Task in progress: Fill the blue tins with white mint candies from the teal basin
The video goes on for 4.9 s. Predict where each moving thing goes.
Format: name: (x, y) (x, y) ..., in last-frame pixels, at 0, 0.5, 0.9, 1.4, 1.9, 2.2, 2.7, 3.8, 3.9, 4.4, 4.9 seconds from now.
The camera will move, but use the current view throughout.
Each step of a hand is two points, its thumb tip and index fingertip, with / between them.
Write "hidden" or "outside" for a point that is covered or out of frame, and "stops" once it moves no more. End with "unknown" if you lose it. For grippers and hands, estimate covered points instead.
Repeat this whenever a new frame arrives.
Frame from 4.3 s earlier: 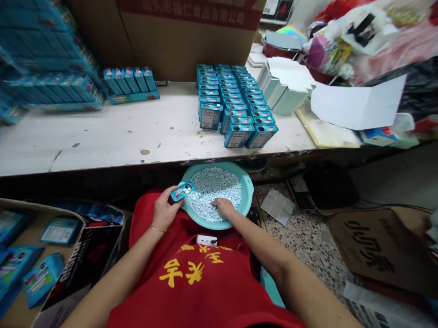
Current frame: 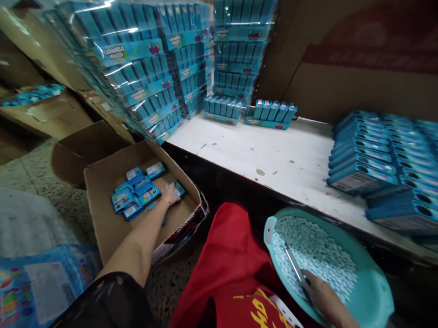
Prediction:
metal scoop: (296, 267) (304, 262) (334, 257) (305, 265) (354, 267) (359, 267) (345, 262) (352, 262) (349, 258) (337, 261) (305, 265)
blue candy tin: (176, 190) (195, 214) (240, 264) (273, 240) (299, 235) (297, 236) (292, 229) (293, 233) (292, 231) (287, 229) (282, 226)
left hand: (183, 194)/(175, 181) (187, 213)/(196, 203) (235, 268)/(246, 245) (268, 249)/(267, 232) (299, 244)/(296, 228) (296, 243)/(294, 228) (290, 236)/(285, 221) (290, 240)/(289, 224) (290, 240)/(289, 225) (284, 236)/(279, 220) (283, 234)/(276, 219)
right hand: (303, 278)/(297, 273) (314, 275)/(309, 272) (347, 278)/(336, 271) (318, 276)/(305, 268) (382, 289)/(361, 283) (379, 277)/(364, 276) (358, 279)/(344, 270) (378, 276)/(357, 272) (380, 277)/(358, 270) (357, 279)/(339, 267) (319, 280)/(304, 267)

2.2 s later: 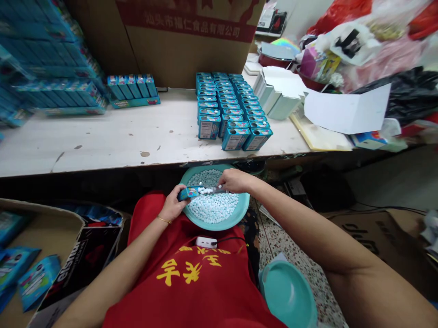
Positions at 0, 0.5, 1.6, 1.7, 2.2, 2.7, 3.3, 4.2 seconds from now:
metal scoop: (212, 190) (223, 188) (210, 189) (207, 188) (220, 190) (211, 206) (211, 192) (210, 207)
blue candy tin: (189, 193) (185, 190) (185, 193) (184, 193) (181, 193) (176, 193) (188, 195) (177, 196)
left hand: (190, 199)/(187, 189) (185, 197)/(180, 187) (186, 199)/(182, 188) (186, 200)/(183, 188) (180, 200)/(175, 190) (178, 200)/(173, 191) (185, 202)/(185, 190) (179, 202)/(174, 193)
right hand: (224, 188)/(221, 192) (232, 193)/(228, 192) (224, 188)/(219, 192) (224, 187)/(219, 191) (231, 193)/(225, 193) (222, 209)/(214, 207) (225, 192)/(220, 197) (217, 209)/(212, 208)

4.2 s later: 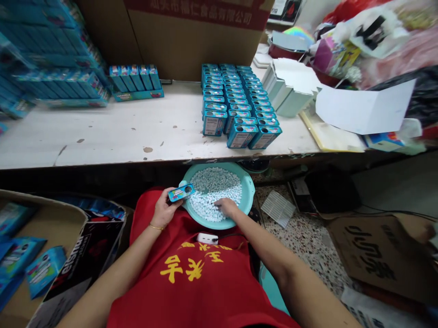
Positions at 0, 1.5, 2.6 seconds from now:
metal scoop: (213, 205) (228, 179) (228, 207)
blue candy tin: (181, 193) (183, 186) (215, 125)
left hand: (183, 199)/(177, 190) (186, 192)/(180, 181) (215, 138)/(211, 138)
right hand: (220, 207)/(215, 206) (247, 185)/(236, 185) (241, 213)/(232, 210)

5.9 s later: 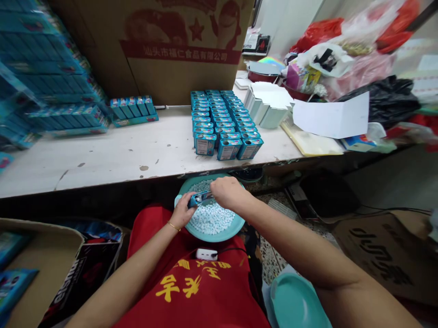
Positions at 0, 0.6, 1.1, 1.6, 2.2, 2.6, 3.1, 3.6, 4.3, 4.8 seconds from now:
metal scoop: (207, 195) (206, 216) (213, 201) (201, 198) (215, 202) (211, 218) (209, 197) (206, 196) (210, 216) (206, 203)
blue candy tin: (196, 200) (178, 202) (187, 199) (193, 202) (184, 198) (184, 198) (190, 201) (190, 200) (185, 200) (190, 203)
left hand: (195, 205)/(198, 193) (180, 210)/(175, 199) (186, 205)/(184, 195) (193, 208)/(196, 196) (184, 206)/(180, 195) (184, 205)/(180, 195) (190, 206)/(191, 195) (188, 207)/(189, 196) (183, 208)/(180, 197) (189, 211)/(191, 199)
right hand: (215, 189)/(214, 190) (215, 218)/(207, 221) (229, 205)/(218, 204) (213, 195)/(210, 196) (228, 204)/(223, 204) (219, 220)/(213, 219) (225, 200)/(217, 201) (222, 193)/(218, 195) (221, 218)/(214, 217) (221, 201)/(218, 207)

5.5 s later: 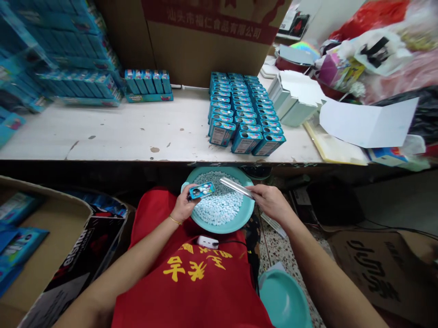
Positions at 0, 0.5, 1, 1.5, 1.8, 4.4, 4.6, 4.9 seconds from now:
metal scoop: (235, 187) (219, 196) (222, 206) (218, 196) (214, 194) hidden (219, 209) (217, 209)
blue candy tin: (202, 190) (206, 191) (195, 190) (191, 189) (197, 193) hidden hidden (221, 142)
blue candy tin: hidden hidden hidden hidden hidden (8, 274) (34, 265) (59, 249)
left hand: (200, 198)/(197, 186) (204, 198)/(203, 186) (188, 198)/(192, 186) (187, 197)/(188, 185) (194, 200)/(200, 188) outside (29, 261)/(24, 248) (63, 247)/(44, 244)
right hand: (252, 193)/(242, 190) (236, 203)/(228, 195) (233, 207)/(227, 207) (232, 200)/(224, 197) (231, 196)/(224, 197) unknown

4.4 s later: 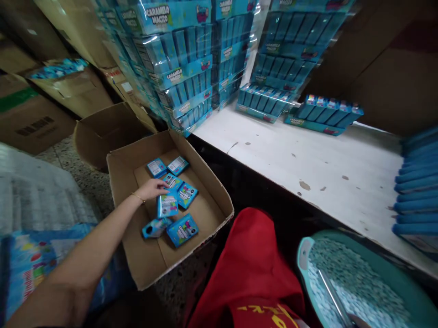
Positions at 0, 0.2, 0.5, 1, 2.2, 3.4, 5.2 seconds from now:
metal scoop: hidden (333, 298) (329, 295) (345, 296) (345, 293) (343, 283) (327, 277)
blue candy tin: (167, 204) (179, 210) (190, 208) (254, 261) (335, 272) (346, 260) (352, 266)
left hand: (168, 191)/(167, 186) (181, 207)/(177, 193) (194, 210)/(185, 198) (256, 250)/(248, 217) (332, 279)/(329, 256) (348, 272)/(336, 248) (348, 275)/(345, 255)

